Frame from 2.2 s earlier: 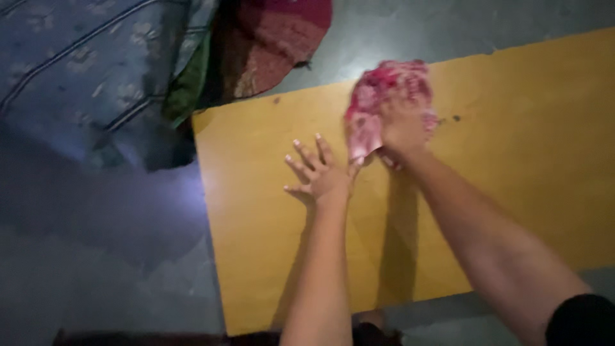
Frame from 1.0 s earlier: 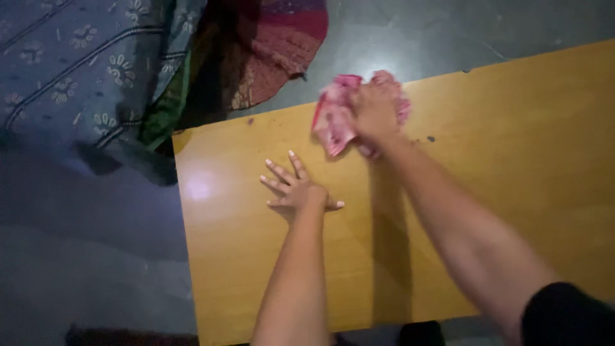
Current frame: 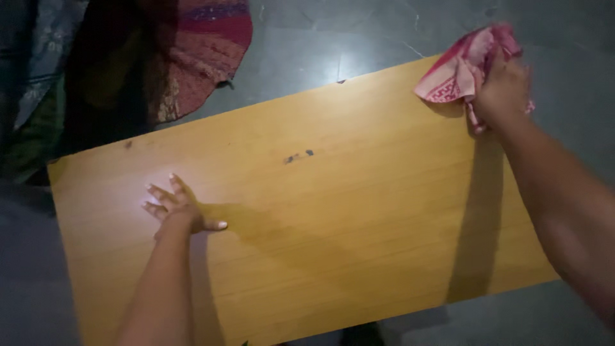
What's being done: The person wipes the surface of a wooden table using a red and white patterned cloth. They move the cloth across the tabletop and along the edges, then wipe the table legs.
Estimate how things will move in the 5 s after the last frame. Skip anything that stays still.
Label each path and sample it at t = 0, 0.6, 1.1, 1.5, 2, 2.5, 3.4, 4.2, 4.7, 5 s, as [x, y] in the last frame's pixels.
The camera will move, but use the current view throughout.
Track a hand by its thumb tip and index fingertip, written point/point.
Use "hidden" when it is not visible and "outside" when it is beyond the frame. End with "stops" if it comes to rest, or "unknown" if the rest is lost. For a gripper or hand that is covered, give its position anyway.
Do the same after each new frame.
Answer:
red and white patterned cloth: [476, 75] [512, 197] [494, 135] [465, 72] [505, 151] [540, 253] [519, 181] [516, 239] [409, 273] [475, 239]
left hand: [227, 226]/[172, 177] [324, 187]/[262, 151] [387, 193]/[315, 145] [386, 195]/[317, 145] [383, 192]/[316, 142] [385, 187]/[315, 138] [386, 182]/[316, 136] [377, 182]/[315, 132] [319, 256]/[285, 215] [263, 271]/[209, 255]
right hand: [478, 73]/[497, 59] [521, 195]/[537, 193] [508, 128]/[500, 138] [473, 59]/[476, 59] [498, 121]/[493, 132] [534, 224]/[532, 231] [525, 135]/[507, 159] [446, 249]/[469, 238] [394, 332]/[405, 300] [429, 254]/[458, 243]

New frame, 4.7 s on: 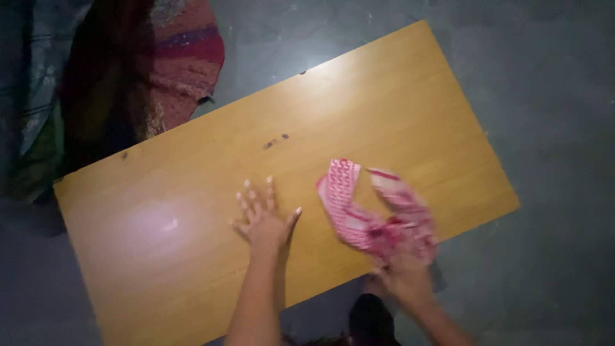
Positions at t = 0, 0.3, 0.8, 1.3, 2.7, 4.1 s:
red and white patterned cloth: [382, 219] [435, 182] [312, 224] [363, 159] [354, 244] [429, 104]
left hand: [301, 212]/[268, 179] [253, 229]/[204, 221] [252, 242]/[206, 233] [255, 242]/[210, 233] [249, 245]/[208, 234] [249, 246]/[207, 236]
right hand: [374, 271]/[380, 242] [398, 200]/[424, 190] [303, 272]/[307, 238] [325, 178]/[349, 168] [331, 269]/[332, 240] [402, 101]/[422, 79]

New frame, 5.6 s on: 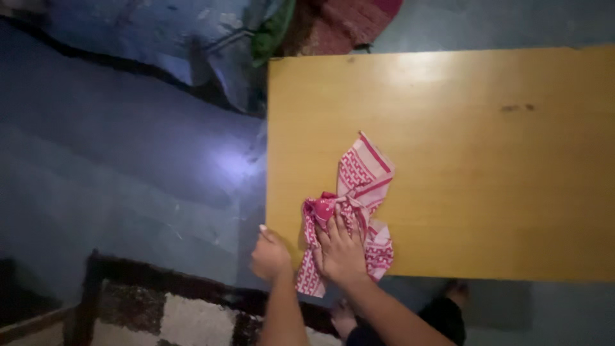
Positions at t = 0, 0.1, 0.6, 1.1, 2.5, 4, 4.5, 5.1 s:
red and white patterned cloth: [348, 210] [334, 204] [291, 163] [311, 155] [464, 105] [605, 157] outside outside
left hand: [264, 225]/[266, 235] [264, 226]/[273, 238] [273, 222]/[274, 228] [265, 222]/[270, 235] [254, 219]/[258, 234] [244, 219]/[249, 232] [252, 213]/[248, 224] [260, 214]/[252, 233]
right hand: [316, 245]/[320, 222] [304, 244]/[306, 219] [266, 203]/[264, 177] [295, 181]/[300, 163] [426, 113]/[450, 97] [565, 166]/[589, 161] [598, 238]/outside [606, 236]/outside

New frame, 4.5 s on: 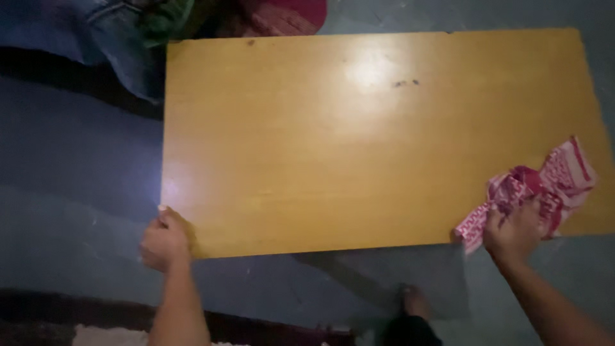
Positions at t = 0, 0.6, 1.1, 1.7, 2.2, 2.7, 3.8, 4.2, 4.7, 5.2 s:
red and white patterned cloth: [529, 192] [530, 193] [537, 151] [537, 116] [393, 156] [328, 213] [506, 169] [483, 186] outside [541, 187]
left hand: [163, 210]/[162, 223] [170, 209]/[164, 232] [200, 224]/[184, 230] [229, 237]/[210, 216] [287, 203]/[262, 185] [280, 213]/[259, 189] [208, 213]/[207, 190] [269, 203]/[237, 192] [479, 210]/[492, 175] [464, 201]/[488, 169]
right hand: [495, 211]/[530, 197] [501, 209]/[523, 195] [512, 164]/[531, 156] [511, 109]/[515, 97] [370, 165]/[371, 157] [318, 223]/[311, 217] [464, 172]/[493, 157] [471, 189]/[480, 183] [593, 191]/outside [545, 190]/[539, 186]

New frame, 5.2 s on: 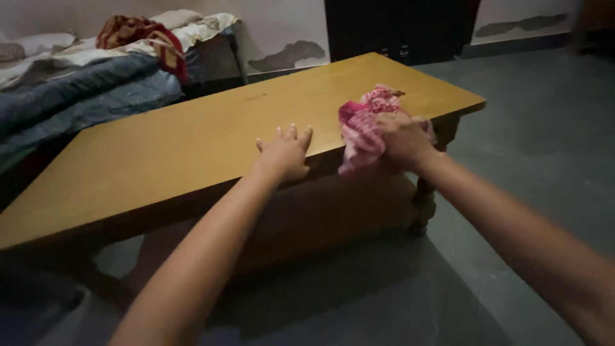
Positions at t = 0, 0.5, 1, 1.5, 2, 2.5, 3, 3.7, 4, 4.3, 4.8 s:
red and white patterned cloth: [373, 130] [397, 110] [385, 112] [430, 80] [435, 97] [465, 95] [469, 116] [382, 127] [354, 128] [389, 90] [369, 95]
wooden table with yellow top: [264, 135] [264, 135] [264, 135] [264, 135] [264, 135] [280, 116] [306, 101] [309, 76] [300, 73] [307, 76] [307, 76]
left hand: [309, 167]/[308, 126] [306, 166]/[307, 126] [289, 161]/[301, 125] [332, 153]/[318, 114] [358, 148]/[354, 115] [368, 139]/[361, 115] [367, 132]/[365, 99] [301, 94]/[310, 78] [344, 93]/[339, 85] [358, 122]/[342, 92] [352, 109]/[337, 92]
right hand: [376, 130]/[374, 132] [395, 125]/[403, 129] [381, 119]/[379, 115] [419, 84]/[415, 82] [414, 88]/[406, 89] [490, 109]/[453, 84] [445, 99]/[440, 106] [377, 96]/[374, 113] [350, 90]/[349, 112] [392, 66]/[389, 71] [357, 112]/[358, 113]

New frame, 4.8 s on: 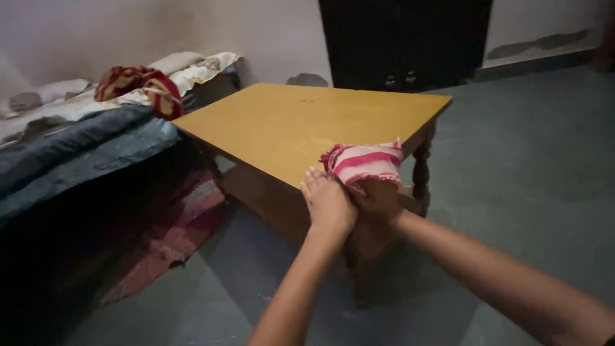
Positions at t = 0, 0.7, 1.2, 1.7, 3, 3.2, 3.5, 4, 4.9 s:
red and white patterned cloth: [365, 166] [416, 123] [347, 181] [442, 104] [424, 157] [401, 193] [429, 152] [432, 146] [421, 139]
wooden table with yellow top: [303, 125] [303, 125] [303, 125] [303, 125] [303, 125] [303, 125] [303, 125] [303, 125] [273, 135]
left hand: [341, 193]/[321, 172] [325, 205]/[313, 165] [320, 203]/[313, 167] [331, 201]/[322, 161] [353, 196]/[351, 151] [349, 197]/[351, 152] [342, 201]/[348, 153] [341, 200]/[355, 154] [271, 221]/[293, 175]
right hand: [351, 190]/[353, 187] [402, 122]/[400, 127] [372, 157]/[376, 155] [426, 102]/[423, 104] [398, 153]/[394, 157] [370, 193]/[370, 186] [399, 151]/[396, 155] [423, 120]/[414, 129] [404, 116]/[407, 119]

